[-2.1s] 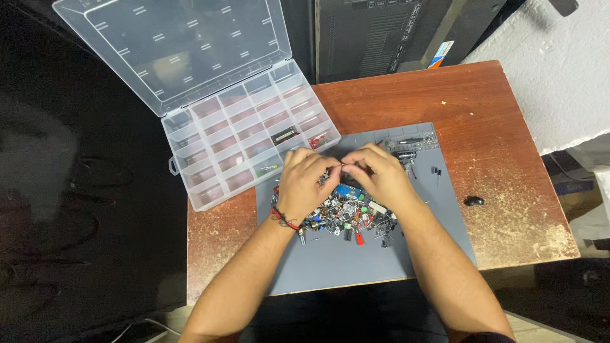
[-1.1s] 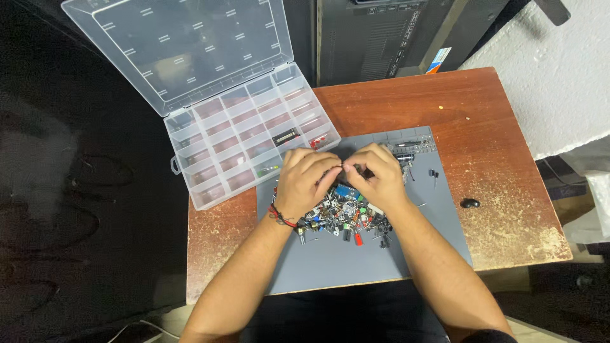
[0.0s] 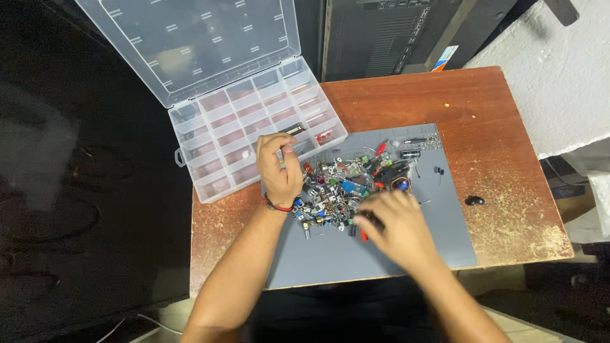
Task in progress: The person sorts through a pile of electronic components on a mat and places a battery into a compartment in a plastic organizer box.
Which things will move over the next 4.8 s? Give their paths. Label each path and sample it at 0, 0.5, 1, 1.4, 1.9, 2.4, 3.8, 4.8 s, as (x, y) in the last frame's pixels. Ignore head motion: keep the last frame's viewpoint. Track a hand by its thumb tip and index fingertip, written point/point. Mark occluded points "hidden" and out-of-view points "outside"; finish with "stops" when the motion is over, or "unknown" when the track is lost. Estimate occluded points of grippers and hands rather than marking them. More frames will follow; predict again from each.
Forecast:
pile of mixed electronic components: (347, 191) (347, 192) (347, 188) (347, 188) (363, 200) (364, 201) (360, 193) (360, 193)
left hand: (284, 143)/(290, 141) (300, 148)/(305, 147) (277, 141)/(280, 137) (258, 138)/(260, 135) (353, 180)/(357, 169) (353, 201)/(350, 196) (345, 173)/(340, 179) (303, 145)/(306, 137)
right hand: (356, 220)/(358, 208) (357, 227)/(354, 208) (315, 232)/(315, 211) (318, 225)/(317, 208) (393, 217)/(399, 192) (394, 214)/(399, 196) (398, 163)/(398, 162) (343, 141)/(343, 134)

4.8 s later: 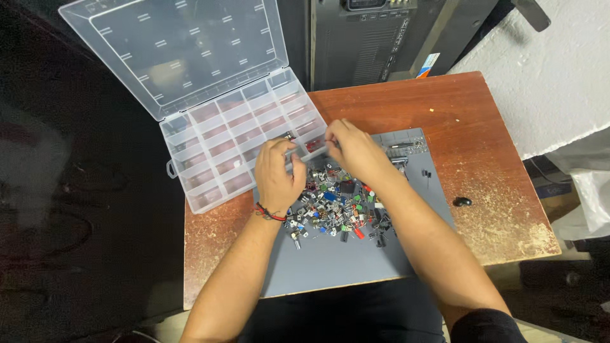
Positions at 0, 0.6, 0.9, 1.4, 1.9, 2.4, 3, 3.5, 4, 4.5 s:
left hand: (292, 152)/(294, 145) (311, 163)/(318, 157) (312, 164)/(320, 159) (315, 166)/(323, 160) (315, 167)/(326, 160) (319, 170)/(329, 164) (321, 170)/(329, 164) (321, 170)/(330, 165) (321, 170)/(330, 164) (334, 167)/(337, 162)
right hand: (332, 148)/(331, 141) (360, 169)/(359, 165) (362, 162)/(358, 154) (362, 169)/(363, 164) (389, 140)/(388, 134) (372, 169)/(374, 168) (382, 160)/(378, 157) (381, 162)/(381, 159) (375, 150)/(374, 146) (342, 170)/(345, 161)

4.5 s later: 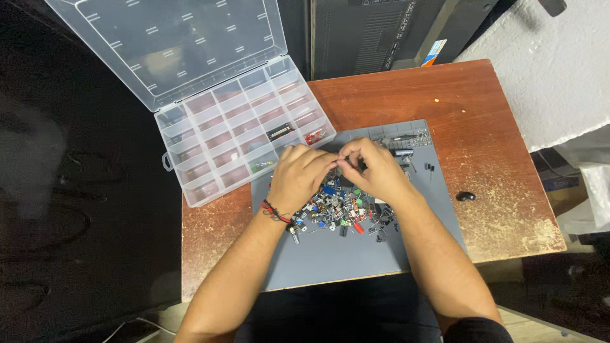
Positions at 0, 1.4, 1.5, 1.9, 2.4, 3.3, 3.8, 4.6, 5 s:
left hand: (333, 162)/(337, 156) (333, 162)/(334, 163) (333, 163)/(335, 164) (335, 161)/(335, 163) (334, 159)/(335, 156) (329, 160)/(332, 161) (326, 156)/(328, 157) (275, 147)/(283, 141) (298, 156)/(307, 149)
right hand: (341, 164)/(344, 155) (338, 160)/(339, 161) (338, 161)/(339, 160) (337, 160)/(339, 162) (339, 155)/(340, 155) (336, 159)/(335, 157) (333, 159)/(334, 156) (349, 124)/(344, 108) (448, 272)/(448, 281)

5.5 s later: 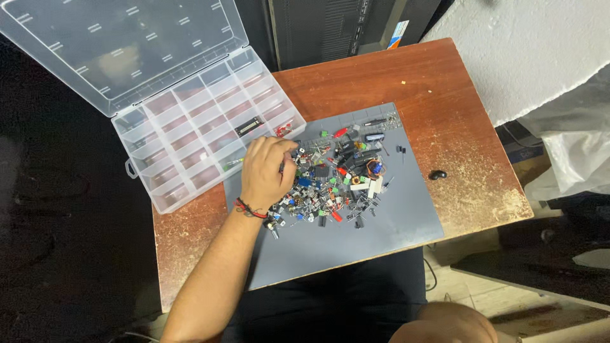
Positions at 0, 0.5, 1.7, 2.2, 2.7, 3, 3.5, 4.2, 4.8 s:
left hand: (288, 153)/(296, 148) (287, 152)/(295, 148) (208, 142)/(214, 135) (207, 142)/(212, 136) (206, 140)/(212, 134) (207, 141)/(212, 134) (208, 141)/(214, 134) (211, 140)/(216, 134) (267, 151)/(263, 141)

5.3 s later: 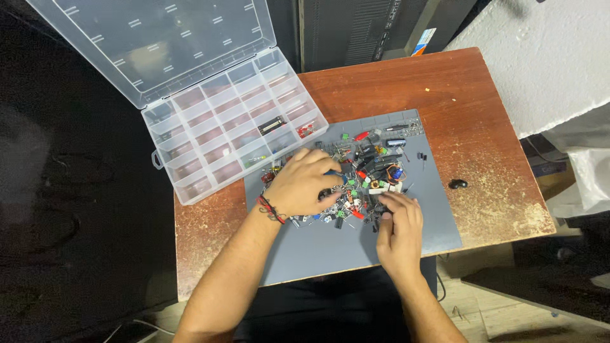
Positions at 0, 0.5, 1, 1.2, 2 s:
left hand: (340, 191)/(339, 184) (330, 171)/(335, 160) (316, 182)/(311, 175) (320, 209)/(314, 197) (273, 301)/(273, 208)
right hand: (387, 212)/(379, 199) (382, 215)/(381, 200) (375, 217)/(380, 202) (374, 217)/(379, 202) (313, 337)/(299, 257)

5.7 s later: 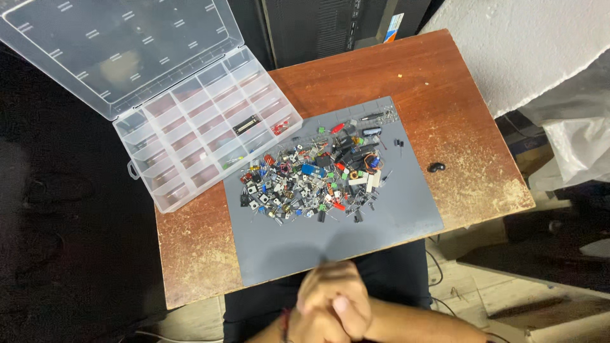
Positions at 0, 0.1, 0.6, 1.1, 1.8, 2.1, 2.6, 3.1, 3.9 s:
right hand: (338, 298)/(306, 310) (325, 262)/(311, 263) (343, 189)/(347, 164) (385, 179)/(389, 158) (327, 172)/(320, 165) (327, 169)/(323, 165) (315, 165)/(319, 163) (315, 165)/(309, 160) (313, 165)/(308, 163)

